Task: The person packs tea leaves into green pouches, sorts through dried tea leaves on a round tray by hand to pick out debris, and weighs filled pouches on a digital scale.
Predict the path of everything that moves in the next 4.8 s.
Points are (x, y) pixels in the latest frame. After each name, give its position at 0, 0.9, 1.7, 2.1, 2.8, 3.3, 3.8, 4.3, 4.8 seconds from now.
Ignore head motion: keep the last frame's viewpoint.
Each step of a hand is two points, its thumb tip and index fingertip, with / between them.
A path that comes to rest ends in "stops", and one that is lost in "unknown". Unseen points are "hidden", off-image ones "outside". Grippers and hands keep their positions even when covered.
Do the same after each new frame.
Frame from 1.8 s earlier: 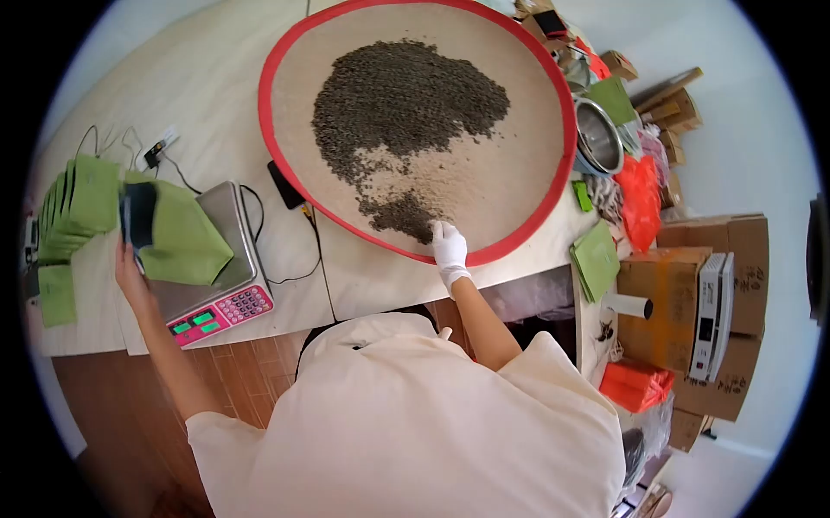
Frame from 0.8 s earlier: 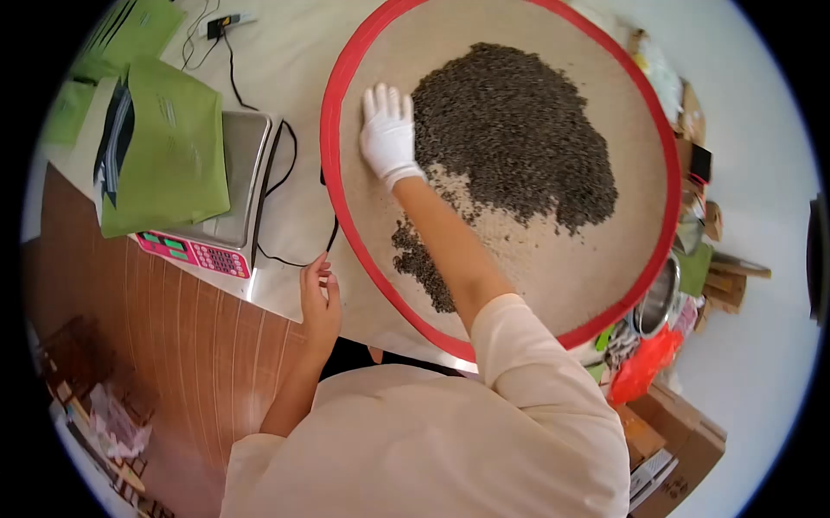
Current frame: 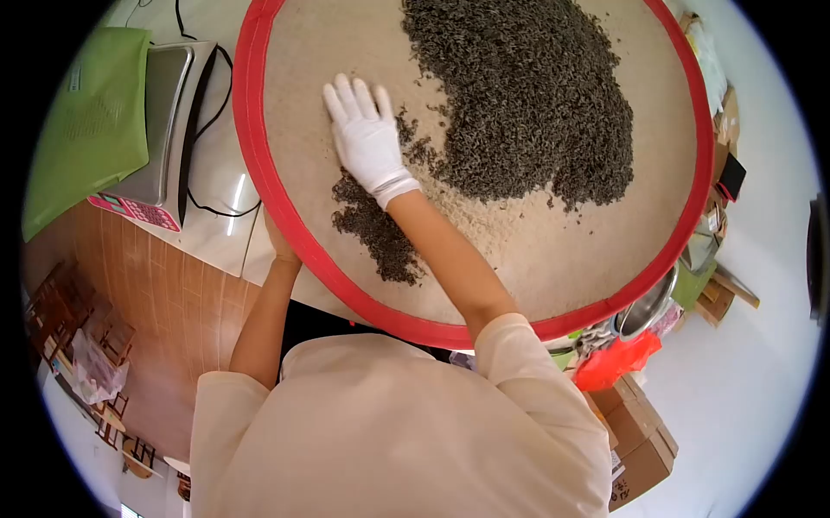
pile of dried tea leaves: (525, 97) (551, 87) (538, 123) stops
left hand: (287, 206)/(291, 194) (288, 205)/(290, 196) (297, 193)/(283, 172) (319, 211)/(312, 196) (323, 213)/(309, 194) (337, 237)/(330, 218) (350, 246)/(349, 225) (340, 236)/(336, 216) (332, 242)/(333, 223)
right hand: (342, 121)/(331, 91) (442, 8)/outside (492, 233)/(493, 225) (480, 335)/(496, 311) (449, 433)/(436, 441) (421, 433)/(420, 425) (422, 430)/(420, 420) (409, 440)/(409, 427) (415, 414)/(407, 404)

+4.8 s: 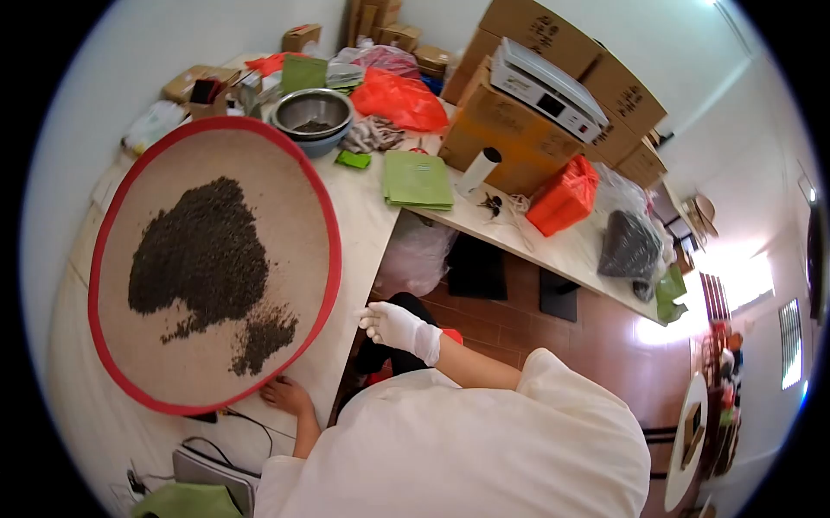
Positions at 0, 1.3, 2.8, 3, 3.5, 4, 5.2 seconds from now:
red plastic stool: (447, 339) (386, 368) hidden (357, 347) hidden hidden hidden
pile of dried tea leaves: (201, 256) (201, 256) (201, 256) (201, 256) (201, 256) (211, 260) (255, 290)
left hand: (279, 379)/(266, 378) (360, 376)/(350, 381) (347, 360)/(340, 361) (363, 357)/(362, 357) (336, 377)/(336, 371) (196, 287)/(198, 281) (212, 303)/(217, 299)
right hand: (370, 306)/(354, 315) (248, 289)/(241, 292) (312, 104)/(310, 100) (315, 111)/(312, 105) (274, 123)/(268, 126) (244, 282)/(228, 277) (289, 289)/(282, 288)

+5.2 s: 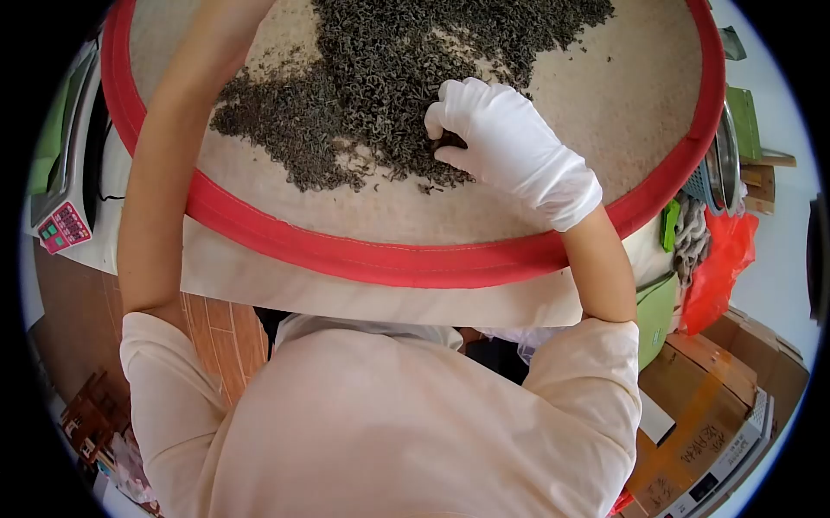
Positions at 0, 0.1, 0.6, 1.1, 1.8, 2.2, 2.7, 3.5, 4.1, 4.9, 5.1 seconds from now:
pile of dried tea leaves: (421, 65) (420, 64) (436, 23) (442, 33) (422, 72) (410, 62) (399, 63) (417, 52) (429, 69) (406, 56) (406, 57)
small bunch of tea debris: hidden hidden (445, 89) (366, 61) (313, 17) (312, 12) (310, 6) (329, 30) (350, 56) outside (293, 7)
left hand: outside outside (420, 39)/(446, 74) (383, 18)/(423, 41) outside outside outside outside (354, 13)/(378, 20) outside outside
right hand: (445, 150)/(444, 131) (441, 150)/(441, 134) (450, 98)/(460, 91) (489, 91)/(450, 69) (480, 95)/(461, 94) (388, 126)/(374, 95) (434, 72)/(427, 74) (487, 46)/(438, 40) (491, 69)/(480, 64) (390, 84)/(377, 54) (381, 125)/(359, 105)

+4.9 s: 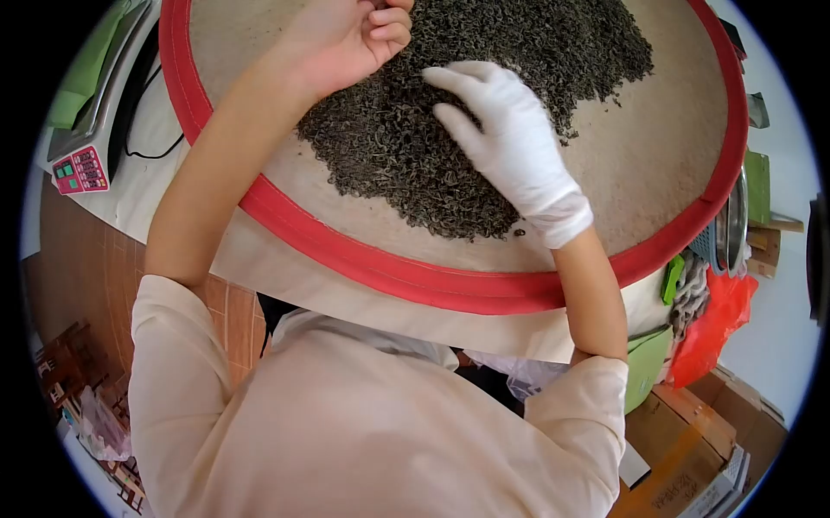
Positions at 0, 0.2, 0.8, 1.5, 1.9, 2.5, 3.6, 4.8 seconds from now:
pile of dried tea leaves: (467, 84) (464, 84) (471, 99) (470, 102) (472, 104) (471, 92) (472, 112) (460, 101)
right hand: (449, 108)/(443, 77) (430, 144)/(414, 122) (543, 130)/(526, 117) (451, 169)/(448, 151) (516, 144)/(504, 125) (458, 133)/(459, 95) (559, 133)/(559, 143) (546, 185)/(539, 187)

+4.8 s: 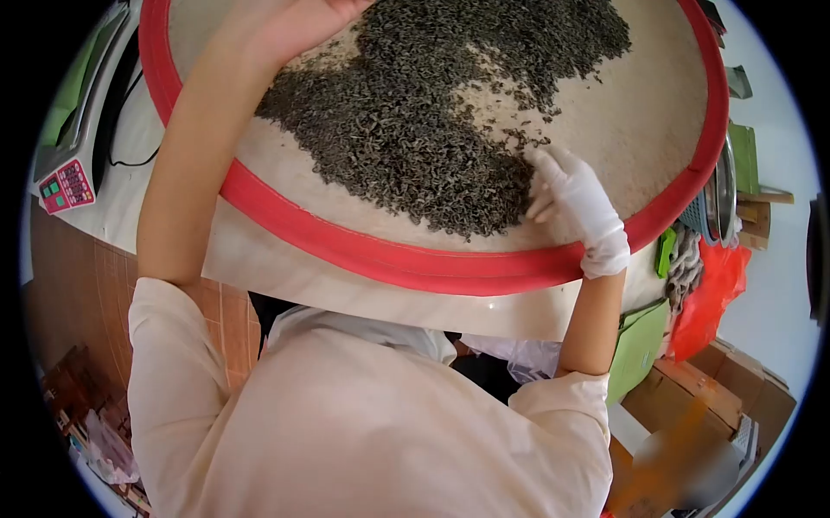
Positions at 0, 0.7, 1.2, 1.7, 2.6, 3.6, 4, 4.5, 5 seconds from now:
pile of dried tea leaves: (441, 84) (422, 67) (429, 64) (458, 62) (437, 64) (437, 73) (438, 78) (433, 77) (462, 51)
small bunch of tea debris: hidden hidden hidden (393, 62) outside hidden hidden hidden (397, 60)
left hand: outside outside outside (409, 22)/(433, 42) outside outside outside outside (415, 24)/(435, 42)
right hand: (533, 161)/(526, 164) (373, 127)/(377, 105) (401, 107)/(412, 106) (432, 61)/(435, 67) (385, 58)/(378, 15) (465, 104)/(429, 101) (400, 133)/(417, 117) (410, 105)/(431, 104) (474, 39)/(459, 59)

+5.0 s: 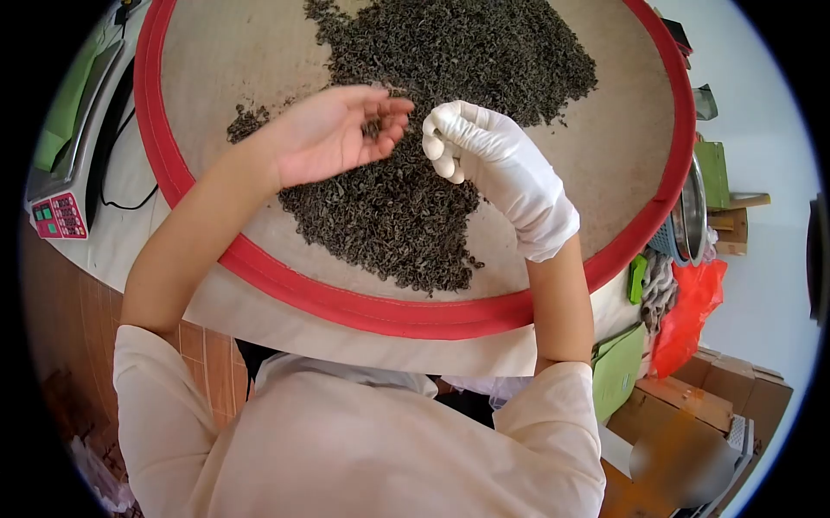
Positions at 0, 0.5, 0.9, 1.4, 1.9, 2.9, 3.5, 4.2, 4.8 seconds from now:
pile of dried tea leaves: (428, 123) (430, 132) (423, 136) (423, 140) (425, 136) (420, 139) (413, 137) (410, 137) (409, 106)
small bunch of tea debris: (371, 128) (346, 93) (327, 78) (330, 80) (332, 78) (322, 69) (307, 57) (302, 52) (297, 48)
left hand: (387, 92)/(405, 109) (357, 62)/(365, 70) (330, 50)/(344, 52) (334, 51)/(349, 54) (337, 48)/(346, 55) (323, 42)/(336, 45) (308, 25)/(315, 29) (310, 24)/(318, 28) (301, 17)/(311, 17)
right hand: (438, 111)/(426, 131) (499, 108)/(482, 100) (473, 144)/(466, 146) (404, 190)/(407, 156) (390, 172)/(388, 160) (463, 168)/(454, 170) (460, 160)/(443, 164) (426, 144)/(413, 137) (423, 128)/(421, 118)

